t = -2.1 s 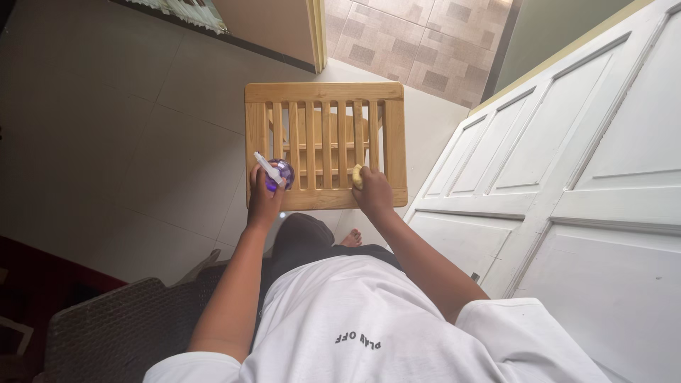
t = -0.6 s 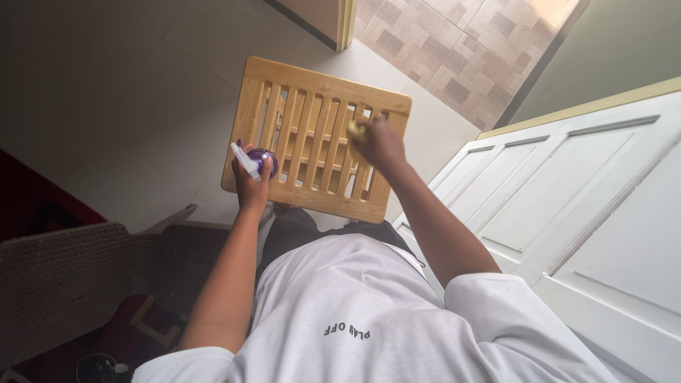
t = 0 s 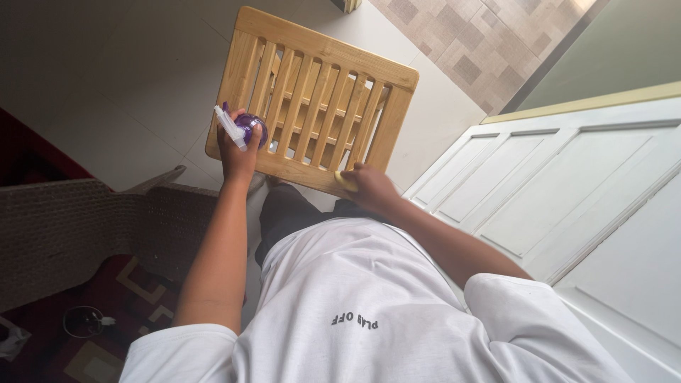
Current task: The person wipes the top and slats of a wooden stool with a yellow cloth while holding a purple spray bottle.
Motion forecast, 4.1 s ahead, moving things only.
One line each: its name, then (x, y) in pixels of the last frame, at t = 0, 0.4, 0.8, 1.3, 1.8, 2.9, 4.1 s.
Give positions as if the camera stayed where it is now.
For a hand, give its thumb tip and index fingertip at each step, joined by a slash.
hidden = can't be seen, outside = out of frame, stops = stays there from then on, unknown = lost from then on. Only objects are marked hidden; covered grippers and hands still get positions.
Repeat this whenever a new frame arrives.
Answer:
purple spray bottle: (245, 130) (247, 126) (243, 121) (238, 122) (251, 117) (282, 113) (286, 116)
yellow cloth: (345, 181) (397, 79) (361, 168) (360, 53) (417, 140) (416, 200) (388, 192)
left hand: (261, 127)/(243, 111) (263, 123)/(244, 108) (260, 117)/(241, 103) (256, 116)/(238, 103) (266, 112)/(246, 92) (295, 112)/(279, 86) (301, 112)/(285, 80)
right hand: (349, 191)/(344, 171) (394, 94)/(402, 70) (365, 178)/(366, 166) (352, 66)/(359, 58) (426, 129)/(432, 129) (419, 196)/(433, 198) (392, 184)/(407, 181)

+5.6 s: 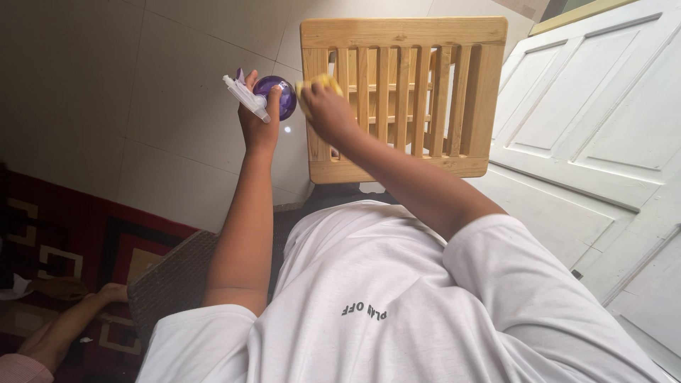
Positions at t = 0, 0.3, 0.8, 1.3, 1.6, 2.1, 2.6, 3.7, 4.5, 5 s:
purple spray bottle: (268, 98) (300, 109) (298, 132) (297, 137) (298, 137) (298, 143) (303, 146) (307, 142) (306, 140) (298, 141)
yellow cloth: (316, 89) (336, 167) (314, 51) (362, 177) (415, 169) (337, 109) (416, 38) (360, 45) (332, 110) (336, 15)
left hand: (277, 87)/(253, 72) (311, 107)/(304, 86) (307, 134)/(291, 92) (304, 138)/(301, 109) (307, 137)/(306, 115) (307, 144)/(312, 116) (310, 146)/(313, 117) (317, 145)/(316, 114) (311, 142)/(318, 123) (304, 141)/(298, 102)
right hand: (309, 113)/(307, 96) (341, 176)/(331, 154) (314, 65)/(319, 48) (364, 192)/(360, 173) (425, 147)/(437, 152) (340, 117)/(332, 91) (422, 30)/(441, 22) (366, 31)/(376, 29) (340, 126)/(338, 105) (337, 34)/(337, 13)

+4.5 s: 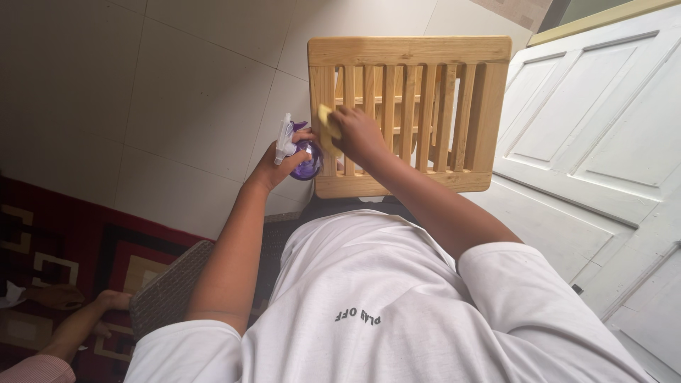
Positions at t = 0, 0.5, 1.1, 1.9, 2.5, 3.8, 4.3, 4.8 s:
yellow cloth: (328, 126) (332, 35) (323, 200) (365, 211) (427, 188) (457, 170) (355, 54) (358, 159)
left hand: (307, 158)/(313, 139) (299, 157)/(294, 119) (299, 155)/(301, 122) (301, 153)/(298, 127) (302, 153)/(304, 130) stops
right hand: (335, 141)/(333, 122) (333, 53)/(333, 34) (326, 209)/(323, 193) (363, 189)/(365, 190) (430, 185)/(443, 177) (460, 164)/(477, 155) (358, 63)/(352, 40) (367, 180)/(349, 163)

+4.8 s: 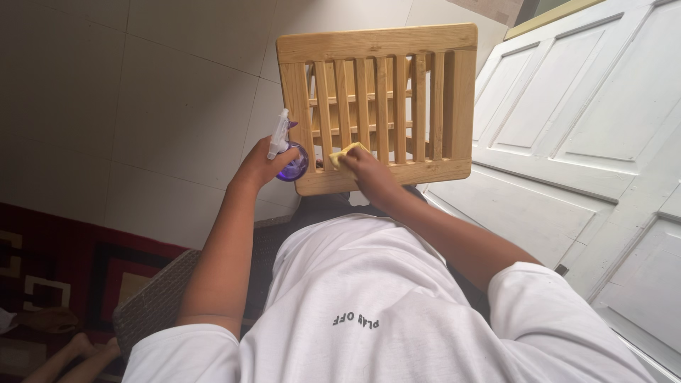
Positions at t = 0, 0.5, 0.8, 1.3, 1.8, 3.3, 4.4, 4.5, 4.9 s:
purple spray bottle: (288, 155) (286, 158) (287, 161) (283, 157) (285, 156) (280, 156) (337, 148) stops
yellow cloth: (346, 155) (373, 69) (376, 160) (390, 46) (397, 174) (412, 112) (412, 169) (404, 158) (431, 89)
left hand: (296, 153)/(292, 127) (294, 152)/(289, 128) (296, 155)/(291, 130) (293, 153)/(285, 129) (294, 153)/(288, 130) (288, 155)/(278, 125) (347, 146)/(335, 127) stops
right hand: (356, 175)/(337, 160) (379, 93)/(346, 59) (387, 189)/(356, 161) (403, 65)/(386, 33) (411, 183)/(386, 164) (412, 139)/(395, 108) (408, 189)/(399, 171) (413, 162)/(402, 151) (430, 115)/(414, 84)

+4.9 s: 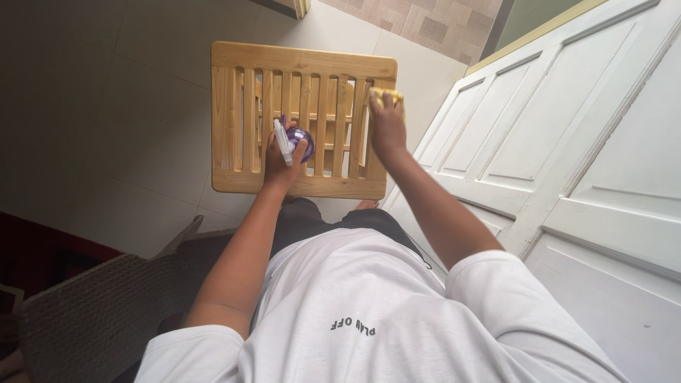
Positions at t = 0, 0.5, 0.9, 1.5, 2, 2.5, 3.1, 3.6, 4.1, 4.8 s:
yellow cloth: (386, 98) (384, 62) (368, 146) (380, 107) (370, 123) (360, 158) (386, 96) (378, 108) (312, 54) (427, 53)
right hand: (385, 122)/(371, 92) (390, 87)/(381, 57) (365, 170)/(359, 151) (379, 138)/(364, 103) (385, 131)/(369, 121) (359, 191)/(343, 157) (388, 126)/(373, 98) (389, 117)/(379, 102) (311, 64)/(314, 51) (428, 62)/(434, 43)

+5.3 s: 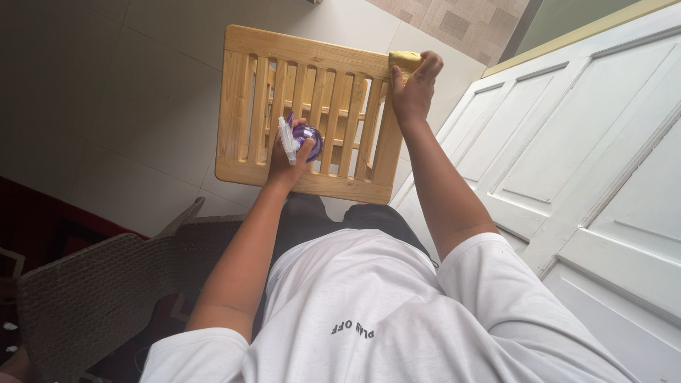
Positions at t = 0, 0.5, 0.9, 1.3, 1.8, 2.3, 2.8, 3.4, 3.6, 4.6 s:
purple spray bottle: (301, 143) (301, 143) (300, 142) (302, 142) (296, 141) (296, 139) (297, 138) (294, 136) (296, 137) (339, 153)
yellow cloth: (403, 65) (402, 67) (394, 103) (392, 132) (391, 123) (338, 191) (335, 181) (350, 184) (356, 185) (422, 175)
left hand: (313, 141)/(303, 122) (312, 141)/(303, 123) (312, 141)/(302, 123) (311, 140)/(302, 121) (307, 140)/(297, 121) (305, 137)/(296, 120) (306, 138)/(298, 120) (304, 135)/(297, 118) (305, 136)/(297, 118) (348, 153)/(338, 133)
right hand: (393, 66)/(419, 53) (402, 71)/(406, 58) (396, 105)/(404, 100) (396, 134)/(403, 129) (392, 127)/(401, 119) (342, 203)/(339, 189) (337, 194)/(335, 183) (304, 191)/(300, 180) (358, 198)/(359, 188) (424, 174)/(429, 173)

